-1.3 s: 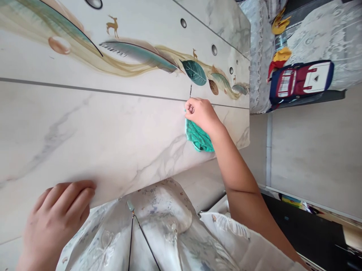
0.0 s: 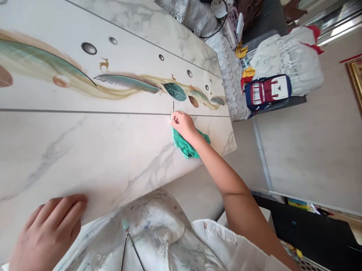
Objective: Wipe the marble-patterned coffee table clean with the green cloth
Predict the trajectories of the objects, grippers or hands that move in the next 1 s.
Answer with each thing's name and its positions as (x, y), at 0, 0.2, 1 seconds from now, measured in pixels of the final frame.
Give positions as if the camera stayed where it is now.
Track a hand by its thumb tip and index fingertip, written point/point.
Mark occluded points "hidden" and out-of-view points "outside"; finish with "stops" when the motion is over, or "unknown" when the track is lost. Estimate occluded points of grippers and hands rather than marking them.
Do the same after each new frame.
green cloth: (188, 145) (197, 143) (196, 142)

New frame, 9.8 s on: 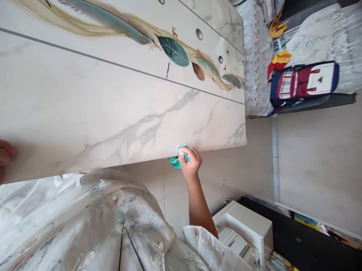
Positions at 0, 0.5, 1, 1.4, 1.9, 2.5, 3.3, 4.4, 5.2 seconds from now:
green cloth: (178, 158) (185, 163) (166, 139) (150, 117) (150, 115) (153, 126) outside hidden hidden
right hand: (183, 151)/(178, 152) (203, 156)/(202, 160) unknown

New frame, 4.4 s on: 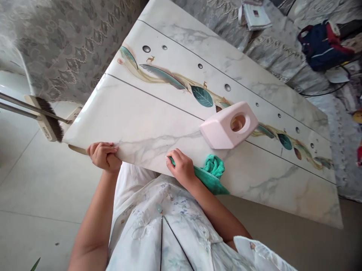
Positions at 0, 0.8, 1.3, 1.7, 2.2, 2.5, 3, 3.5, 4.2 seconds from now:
green cloth: (210, 175) (207, 161) (204, 159) (205, 158) (207, 160) (204, 153) (206, 156) (206, 159) (205, 160)
left hand: (110, 150)/(116, 153) (111, 153)/(116, 157) (109, 157)/(118, 158) (108, 162)/(117, 160) (106, 162)/(114, 161) (107, 155)/(111, 160) (110, 151)/(115, 153) (109, 153)/(115, 154) (108, 150)/(112, 152)
right hand: (170, 154)/(169, 157) (180, 144)/(175, 145) (180, 144)/(174, 144) (181, 144)/(174, 143) (180, 146)/(175, 145) (179, 128)/(176, 129) (176, 129)/(171, 131) (177, 129)/(172, 129) (176, 125)/(171, 125)

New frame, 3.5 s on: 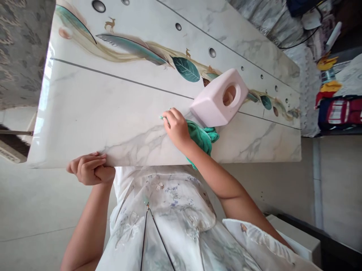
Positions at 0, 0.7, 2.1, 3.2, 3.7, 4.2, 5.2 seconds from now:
green cloth: (200, 139) (199, 140) (197, 140) (167, 134) (165, 131) (163, 131) (161, 132)
right hand: (165, 114)/(160, 116) (163, 109)/(158, 111) (161, 117)/(157, 120) (123, 124)/(119, 128) (123, 124)/(120, 129) (123, 123)/(118, 126) (124, 121)/(119, 125)

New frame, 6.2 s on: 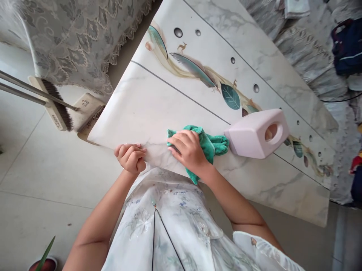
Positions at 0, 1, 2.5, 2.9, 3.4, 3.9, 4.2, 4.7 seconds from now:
left hand: (137, 152)/(142, 156) (126, 115)/(127, 113) (116, 103)/(113, 112) (126, 114)/(129, 116) (121, 118)/(131, 114) (124, 118)/(133, 113) (100, 119)/(93, 101) (121, 109)/(110, 92)
right hand: (171, 144)/(168, 142) (201, 152)/(201, 146) (191, 146)/(181, 141) (183, 147)/(174, 142) (179, 147)/(168, 142) (178, 146)/(169, 141) (177, 146)/(167, 142) (169, 142)/(168, 132)

